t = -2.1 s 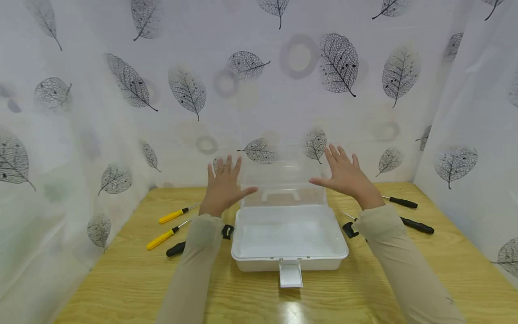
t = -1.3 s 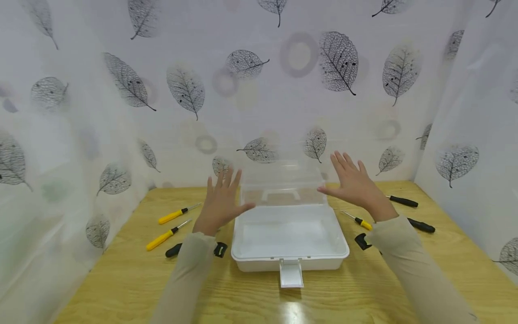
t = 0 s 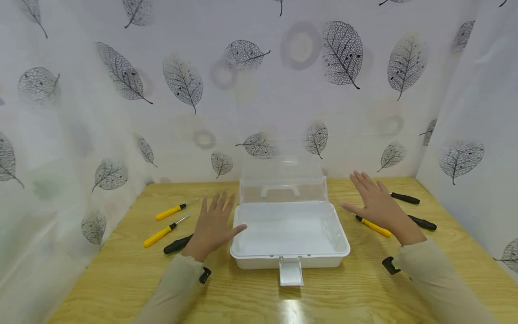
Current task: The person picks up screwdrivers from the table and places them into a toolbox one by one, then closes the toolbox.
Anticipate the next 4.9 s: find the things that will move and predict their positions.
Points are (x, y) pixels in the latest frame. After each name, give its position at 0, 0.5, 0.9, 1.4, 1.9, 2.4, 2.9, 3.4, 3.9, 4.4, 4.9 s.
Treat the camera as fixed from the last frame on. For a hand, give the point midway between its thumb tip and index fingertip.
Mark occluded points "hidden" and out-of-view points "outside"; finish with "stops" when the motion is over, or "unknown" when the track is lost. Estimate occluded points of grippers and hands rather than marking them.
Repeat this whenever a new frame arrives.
yellow-handled screwdriver: (368, 223) (368, 223) (368, 223) (368, 223) (368, 223) (362, 215) (362, 215) (363, 215) (363, 216) (363, 213) (364, 209)
left hand: (240, 210) (241, 216) (241, 223) (242, 227) (241, 230) stops
right hand: (348, 190) (355, 197) (361, 202) (369, 214) (372, 222) (374, 227) (376, 231) (379, 231) (380, 228) (381, 225) (383, 220)

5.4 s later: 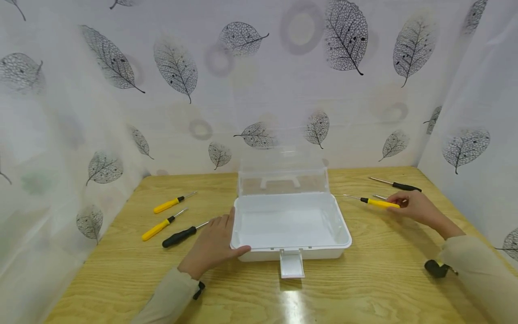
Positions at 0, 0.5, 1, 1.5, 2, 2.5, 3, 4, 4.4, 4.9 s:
yellow-handled screwdriver: (372, 202) (376, 192) (377, 184) (375, 177) (368, 171) (354, 168) (335, 167) (306, 175) (302, 176) (300, 181)
right hand: (387, 207) (392, 198) (394, 190) (392, 182) (385, 176) (372, 172) (351, 170) (320, 176) (317, 178) (315, 183)

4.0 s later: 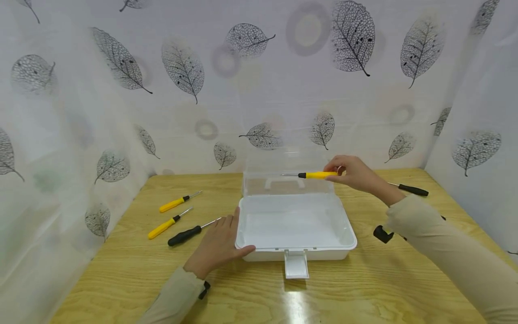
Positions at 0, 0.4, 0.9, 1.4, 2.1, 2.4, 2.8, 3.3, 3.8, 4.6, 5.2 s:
yellow-handled screwdriver: (311, 176) (307, 176) (305, 182) (301, 187) (300, 185) (299, 185) (300, 184) (302, 181) stops
right hand: (326, 177) (322, 179) (320, 184) (315, 188) (316, 185) (316, 186) (316, 187) (319, 185) (326, 183) (348, 179) (379, 183)

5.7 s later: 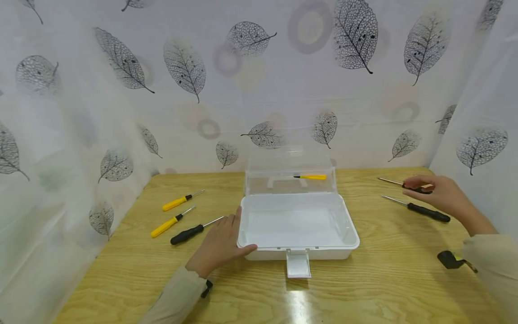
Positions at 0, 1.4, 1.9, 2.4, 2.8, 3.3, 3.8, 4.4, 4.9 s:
right hand: (405, 189) (425, 205) (425, 208) (424, 211) (424, 212) (425, 213) (427, 215) (428, 214) (429, 210)

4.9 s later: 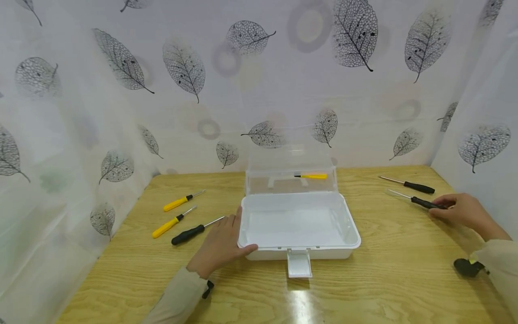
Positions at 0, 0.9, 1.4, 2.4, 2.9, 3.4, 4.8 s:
large black-handled screwdriver: (421, 202) (418, 188) (413, 187) (388, 187) (377, 187) (361, 184) (328, 182)
right hand: (431, 209) (431, 196) (426, 194) (401, 193) (391, 193) (374, 190) (340, 186)

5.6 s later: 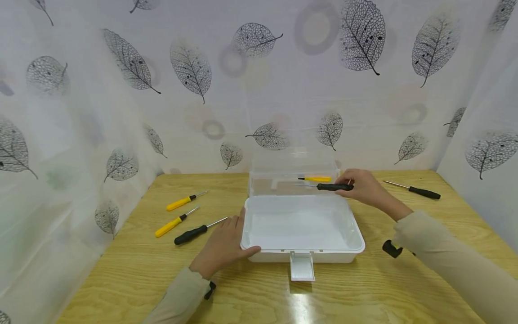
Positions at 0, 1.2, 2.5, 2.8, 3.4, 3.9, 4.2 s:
large black-handled screwdriver: (325, 186) (318, 187) (314, 185) (311, 184) stops

